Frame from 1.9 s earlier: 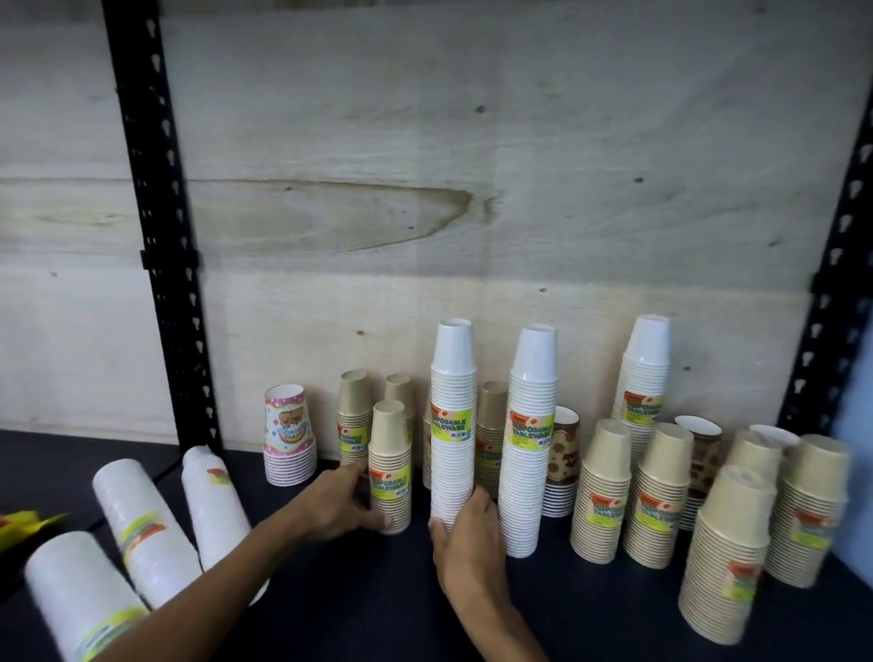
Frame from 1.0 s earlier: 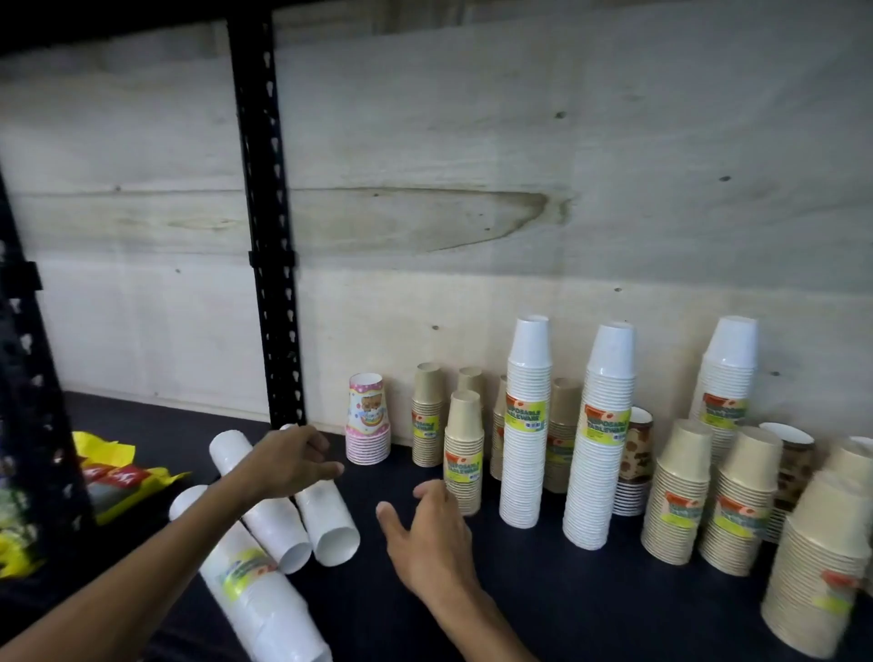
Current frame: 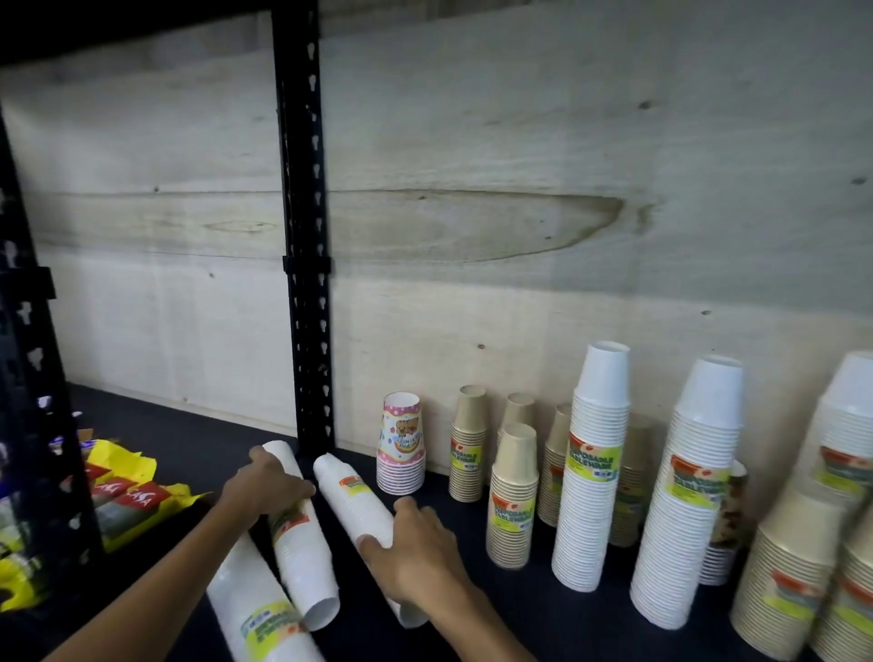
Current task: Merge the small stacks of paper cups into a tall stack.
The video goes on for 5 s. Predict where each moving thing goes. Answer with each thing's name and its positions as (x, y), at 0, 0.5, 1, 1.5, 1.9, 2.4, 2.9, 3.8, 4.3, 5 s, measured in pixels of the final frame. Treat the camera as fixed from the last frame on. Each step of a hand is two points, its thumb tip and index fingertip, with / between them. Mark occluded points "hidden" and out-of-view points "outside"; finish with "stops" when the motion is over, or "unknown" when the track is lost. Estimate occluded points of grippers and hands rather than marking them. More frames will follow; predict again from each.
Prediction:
tall white paper cup stack: (370, 536) (402, 490) (408, 491) (419, 454) (423, 441) (423, 439) (410, 435) (403, 421) (399, 432) (399, 432)
tall white paper cup stack: (299, 532) (312, 478) (342, 491) (369, 466) (334, 436) (325, 431) (337, 429) (357, 416) stops
tall white paper cup stack: (266, 621) (266, 621) (266, 621) (266, 621) (266, 621) (266, 621) (266, 621) (266, 621) (266, 621) (344, 505)
left hand: (312, 484)/(251, 458) (323, 427)/(290, 397) (307, 487)/(343, 436) (385, 506)/(368, 477) (364, 460)/(334, 439) (343, 507)/(319, 436) (352, 511)/(336, 452) (360, 501)/(343, 446) (276, 506)/(275, 494) (286, 572)/(322, 508)
right hand: (364, 533)/(399, 508) (391, 502)/(425, 452) (399, 497)/(425, 460) (405, 459)/(428, 430) (400, 487)/(434, 441) (389, 496)/(440, 447) (399, 518)/(428, 469) (392, 498)/(425, 467) (309, 582)/(350, 583) (393, 497)/(392, 406)

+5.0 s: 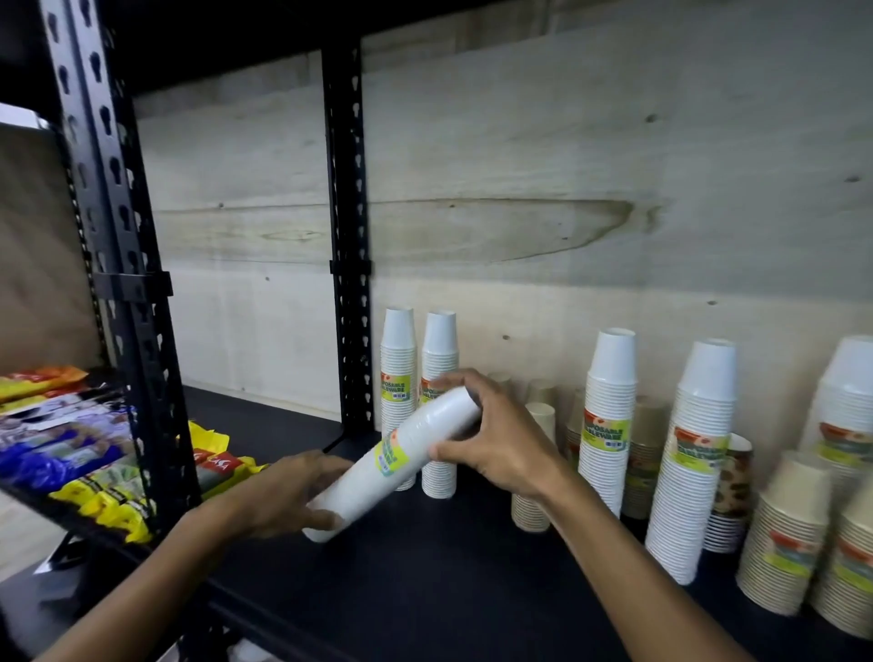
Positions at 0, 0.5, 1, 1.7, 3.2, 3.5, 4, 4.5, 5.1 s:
tall white paper cup stack: (439, 389) (439, 389) (439, 389) (438, 400) (348, 416) stops
tall white paper cup stack: (391, 461) (371, 428) (381, 422) (381, 422) (290, 436) stops
pink patterned paper cup stack: (423, 418) (423, 418) (423, 418) (423, 418) (423, 418) (423, 418) (431, 420) (431, 422) (436, 438)
left hand: (343, 519)/(371, 470) (380, 502)/(364, 456) (392, 495)/(373, 454) (392, 495)/(373, 449) (304, 521)/(278, 467) (309, 539)/(279, 481) (311, 537)/(286, 486) stops
right hand: (431, 455)/(430, 381) (420, 483)/(443, 433) (430, 530)/(438, 496) (429, 472)/(467, 433) (337, 495)/(357, 462) (392, 478)/(406, 465) (426, 384)/(451, 380) (422, 388)/(438, 388) (431, 404)/(454, 397)

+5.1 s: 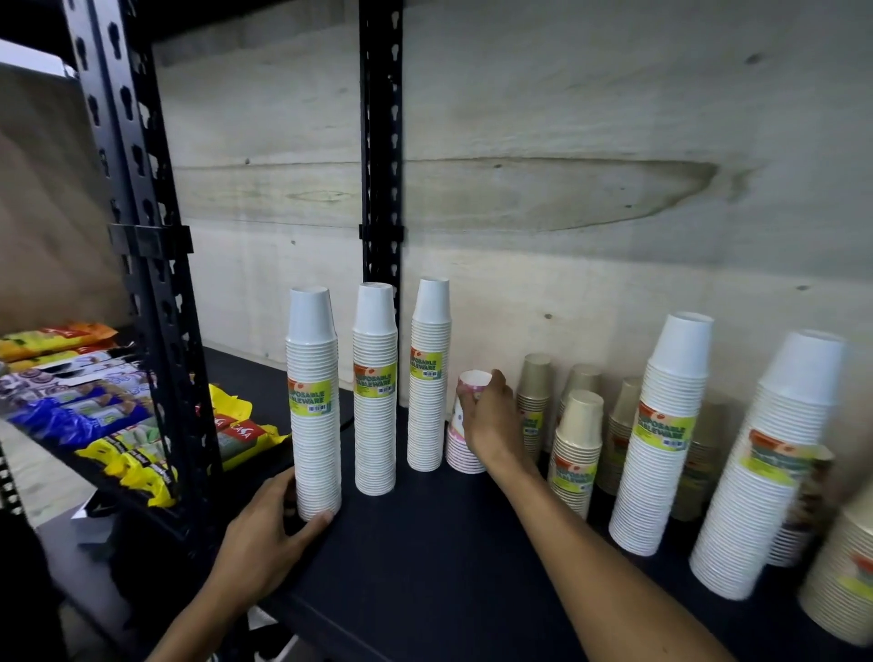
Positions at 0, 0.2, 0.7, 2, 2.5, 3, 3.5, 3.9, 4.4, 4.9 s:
tall white paper cup stack: (314, 405) (315, 405) (315, 410) (490, 434) (492, 433) (494, 435) (490, 382) (484, 364) (484, 360) (483, 352)
pink patterned paper cup stack: (469, 422) (475, 438) (491, 470) (790, 610) (800, 587) stops
left hand: (330, 514)/(306, 462) (331, 516)/(306, 464) (333, 509)/(312, 462) (504, 545)/(474, 477) (423, 500)/(391, 475) (402, 463)/(363, 405) (390, 455)/(362, 405) stops
right hand: (464, 384)/(489, 377) (473, 400)/(504, 382) (478, 479)/(510, 444) (787, 649)/(852, 581) (601, 590)/(637, 549) (455, 501)/(499, 458) (463, 434)/(495, 414) (461, 415)/(490, 402) (461, 414)/(492, 407) (408, 428)/(438, 405)

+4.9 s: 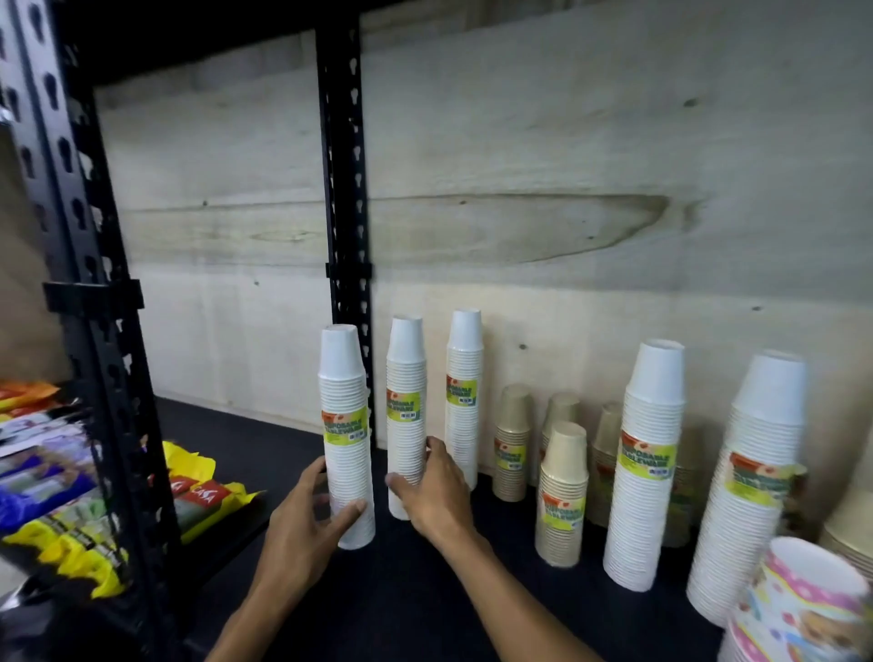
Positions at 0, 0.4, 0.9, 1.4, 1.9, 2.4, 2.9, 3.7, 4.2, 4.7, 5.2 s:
tall white paper cup stack: (348, 437) (380, 411) (422, 392) (425, 389) (437, 387) stops
tall white paper cup stack: (405, 416) (453, 427) (481, 430) (481, 430) (473, 432) (452, 430) (420, 410) (416, 401) stops
left hand: (367, 506)/(339, 458) (390, 473)/(374, 427) (432, 447)/(416, 406) (435, 470)/(396, 409) (444, 436)/(426, 408) (457, 451)/(436, 405) (429, 469)/(416, 421) (435, 486)/(423, 438) stops
right hand: (387, 473)/(417, 445) (439, 480)/(467, 449) (456, 483)/(488, 446) (457, 486)/(490, 445) (453, 498)/(481, 461) (440, 525)/(460, 481) (447, 492)/(470, 470) (456, 460)/(475, 447) (453, 459)/(473, 451) (462, 469)/(487, 445) (457, 464)/(485, 439)

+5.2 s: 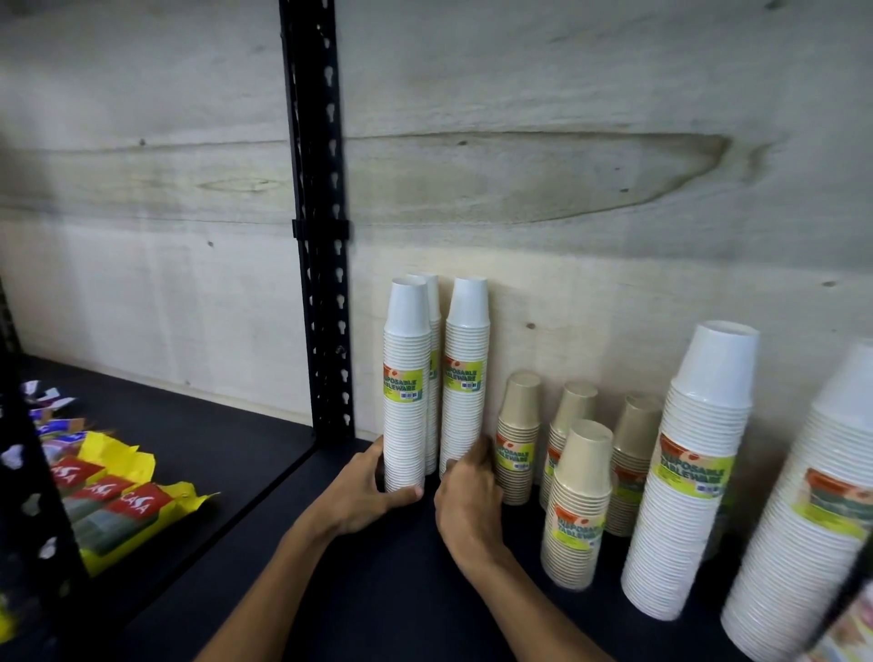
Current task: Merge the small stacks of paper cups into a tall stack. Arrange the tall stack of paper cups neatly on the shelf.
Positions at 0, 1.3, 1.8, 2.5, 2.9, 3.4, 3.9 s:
tall white paper cup stack: (464, 381) (497, 425) stops
tall white paper cup stack: (690, 470) (690, 470) (690, 470) (707, 466) (781, 265) (505, 218) (378, 427)
tall white paper cup stack: (823, 505) (823, 505) (823, 505) (826, 490) outside (664, 226) (485, 418)
left hand: (424, 490)/(412, 433) (402, 615)/(383, 559) (656, 547)/(606, 491) (798, 427)/(703, 369) outside/(748, 115) (574, 120)/(474, 64) (413, 381)/(378, 322)
right hand: (448, 463)/(481, 433) outside/(515, 603) (745, 566)/(729, 557) (823, 465)/(850, 427) outside (639, 173)/(684, 155) (463, 386)/(505, 363)

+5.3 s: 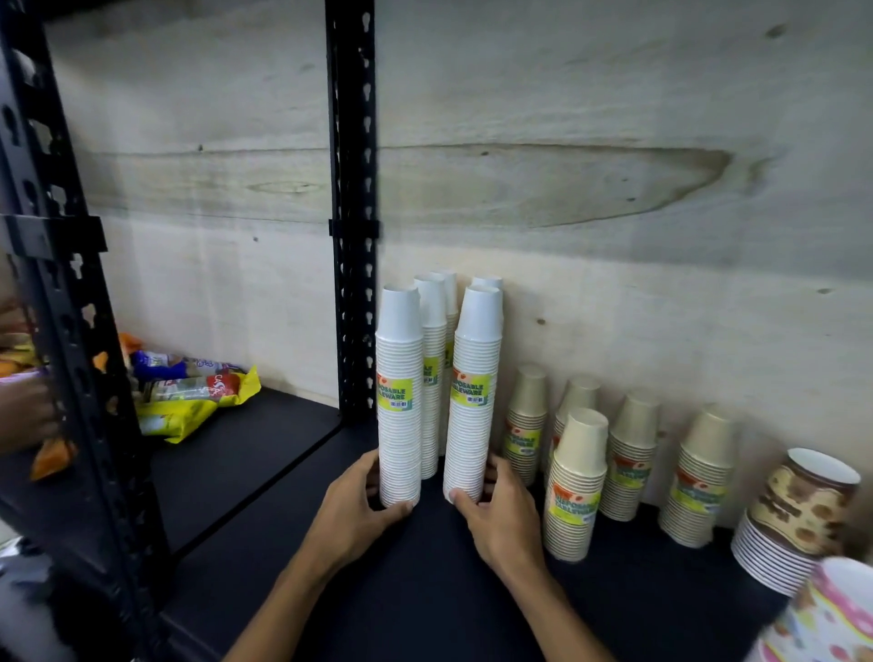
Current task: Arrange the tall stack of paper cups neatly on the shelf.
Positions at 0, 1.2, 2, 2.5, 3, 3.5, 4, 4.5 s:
left hand: (412, 507)/(398, 448) (409, 503)/(404, 444) (411, 501)/(402, 440) (410, 502)/(403, 443) (413, 506)/(386, 443) (412, 474)/(394, 453) (596, 520)/(572, 499) (571, 584)/(543, 548)
right hand: (447, 493)/(479, 456) (454, 483)/(480, 456) (456, 481)/(477, 451) (457, 480)/(481, 450) (454, 483)/(495, 446) (484, 489)/(511, 472) outside outside

